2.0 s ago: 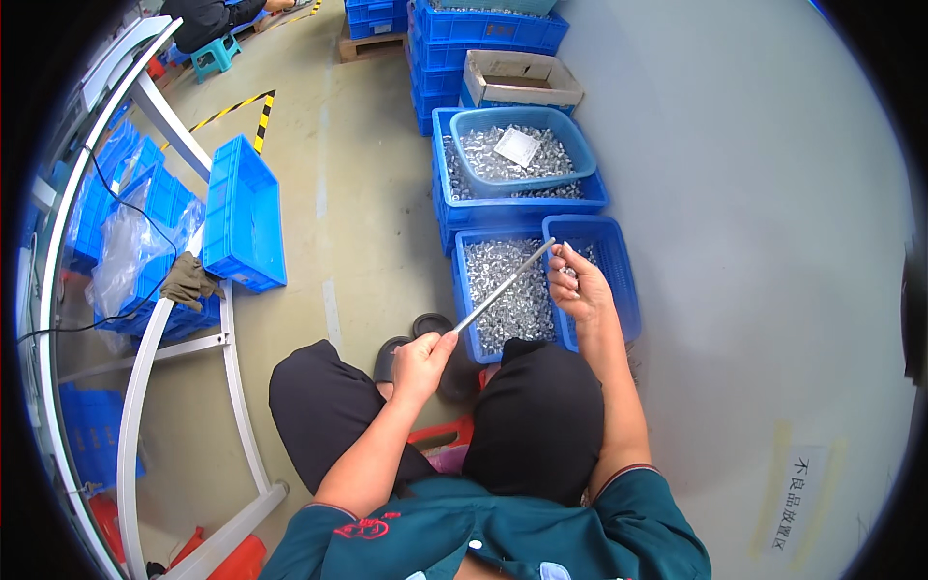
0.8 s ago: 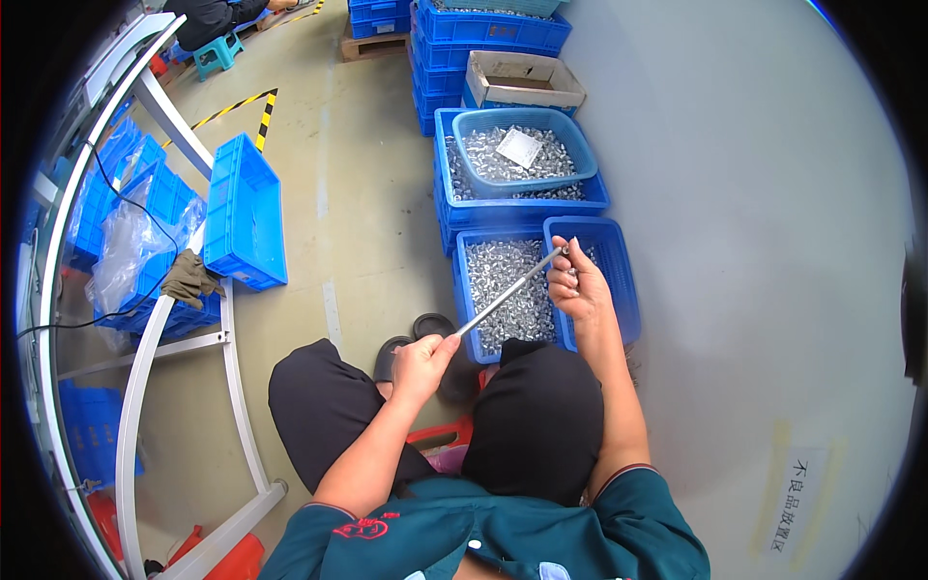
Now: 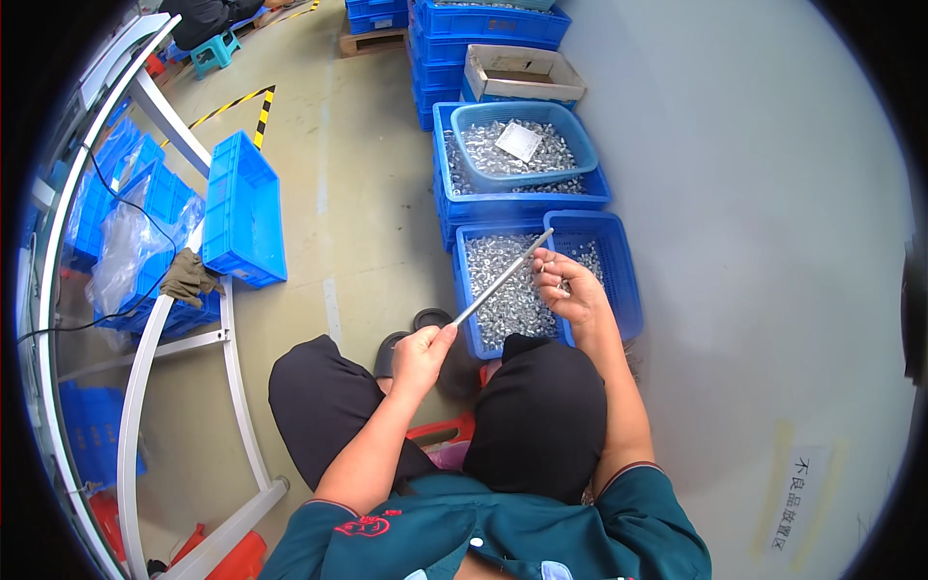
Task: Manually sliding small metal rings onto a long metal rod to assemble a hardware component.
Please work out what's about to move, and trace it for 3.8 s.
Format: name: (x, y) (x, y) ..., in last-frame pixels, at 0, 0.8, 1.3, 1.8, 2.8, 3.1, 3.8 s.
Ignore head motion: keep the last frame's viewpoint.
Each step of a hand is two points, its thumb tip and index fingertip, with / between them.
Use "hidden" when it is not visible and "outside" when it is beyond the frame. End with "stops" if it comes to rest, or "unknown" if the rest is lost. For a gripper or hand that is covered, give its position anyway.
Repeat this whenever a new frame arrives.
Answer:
long metal rod: (502, 277) (514, 292) (509, 294) (505, 283) (510, 292) (509, 292) (504, 282)
handful of small metal rings: (561, 283) (579, 277) (570, 276) (565, 280) (578, 274) (580, 270) (570, 273)
right hand: (549, 262)/(538, 253) (580, 236)/(574, 244) (567, 239)/(558, 250) (554, 250)/(546, 250) (571, 242)/(558, 244) (567, 240)/(561, 250) (566, 248)/(554, 248)

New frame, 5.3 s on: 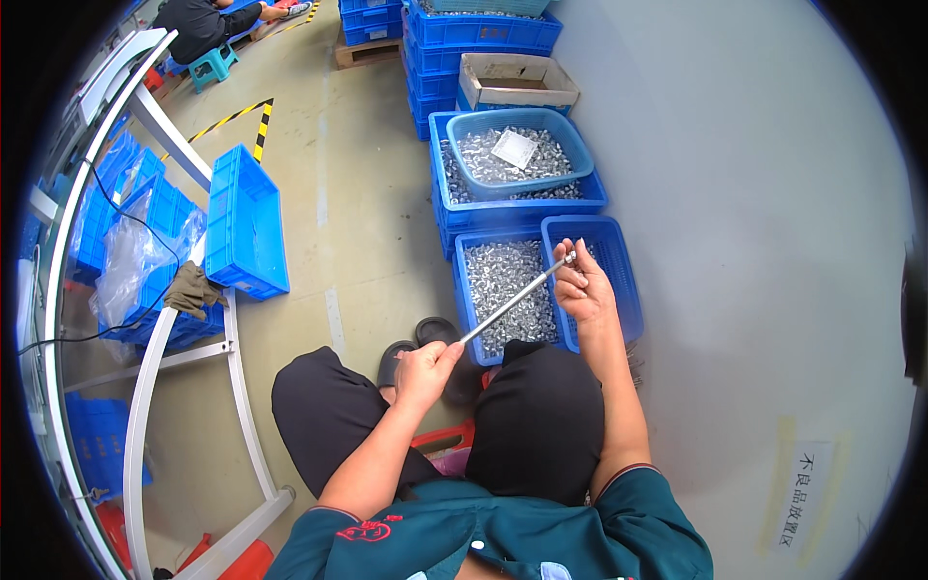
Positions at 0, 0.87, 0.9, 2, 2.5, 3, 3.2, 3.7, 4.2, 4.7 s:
handful of small metal rings: (576, 273) (566, 267) (566, 267) (560, 267) (553, 283) (556, 283) (560, 275) (560, 271) (560, 262) hidden
left hand: (459, 345)/(440, 369) (461, 345)/(445, 370) (461, 345)/(445, 370) (464, 344)/(448, 371) (458, 339)/(447, 367) (455, 339)/(442, 367) (458, 343)/(444, 369) (461, 345)/(444, 370) (458, 343)/(443, 368) (469, 349)/(458, 378)
right hand: (583, 241)/(571, 245) (574, 240)/(559, 248) (574, 239)/(559, 248) (564, 241)/(549, 249) (549, 255)/(539, 262) (555, 254)/(545, 258) (570, 247)/(556, 253) (566, 244)/(554, 246) (562, 244)/(552, 249) (575, 243)/(563, 249)

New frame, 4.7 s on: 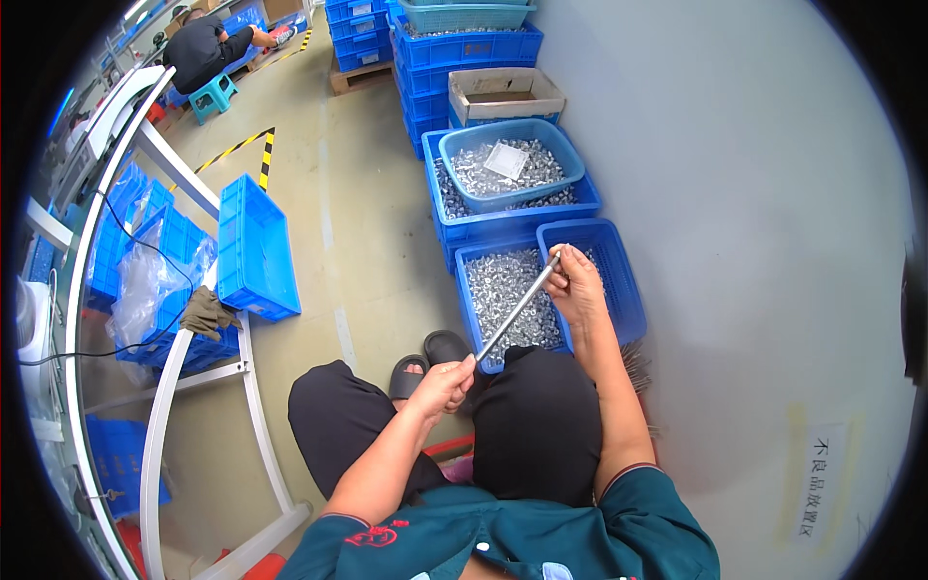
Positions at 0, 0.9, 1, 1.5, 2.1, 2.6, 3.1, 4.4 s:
long metal rod: (518, 309) (504, 299) (504, 295) (547, 294) (559, 306) (534, 345) (482, 294) (479, 308)
left hand: (470, 356)/(460, 385) (464, 348)/(458, 377) (463, 342)/(459, 371) (506, 315)/(504, 350) (524, 343)/(519, 361) (487, 379)/(481, 394) (454, 349)/(452, 369) (449, 359)/(449, 380)
right hand: (564, 246)/(553, 253) (537, 270)/(525, 270) (535, 282)/(523, 287) (524, 341)/(513, 320) (543, 332)/(533, 325) (597, 307)/(595, 289) (514, 313)/(517, 312) (517, 277)/(508, 281)

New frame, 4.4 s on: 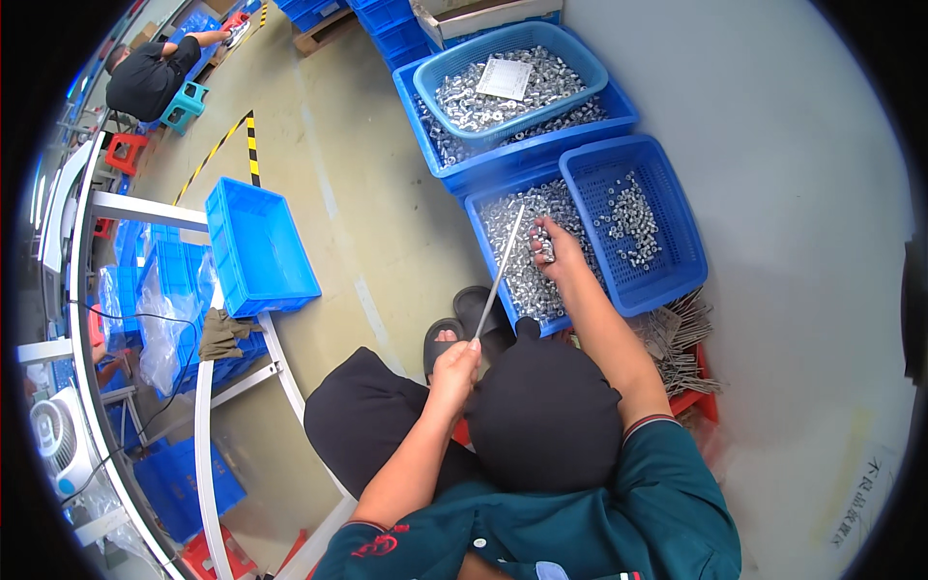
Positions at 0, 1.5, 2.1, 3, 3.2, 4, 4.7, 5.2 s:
long metal rod: (500, 271) (481, 224) (498, 187) (512, 244) (512, 245) (507, 268) (500, 282) (502, 284)
handful of small metal rings: (542, 244) (573, 221) (556, 255) (630, 234) (641, 216) (590, 231) (553, 261) (553, 268)
left hand: (472, 339)/(475, 363) (442, 316)/(443, 348) (450, 274)/(448, 304) (443, 317)/(438, 345) (441, 313)/(436, 338) (448, 326)/(445, 346) (468, 324)/(467, 344) (470, 321)/(470, 340)
right hand: (546, 216)/(536, 222) (571, 186)/(561, 203) (551, 225)/(539, 238) (615, 179)/(595, 200) (626, 159)/(608, 187) (567, 206)/(561, 214) (541, 234)/(529, 239) (550, 246)/(532, 249)

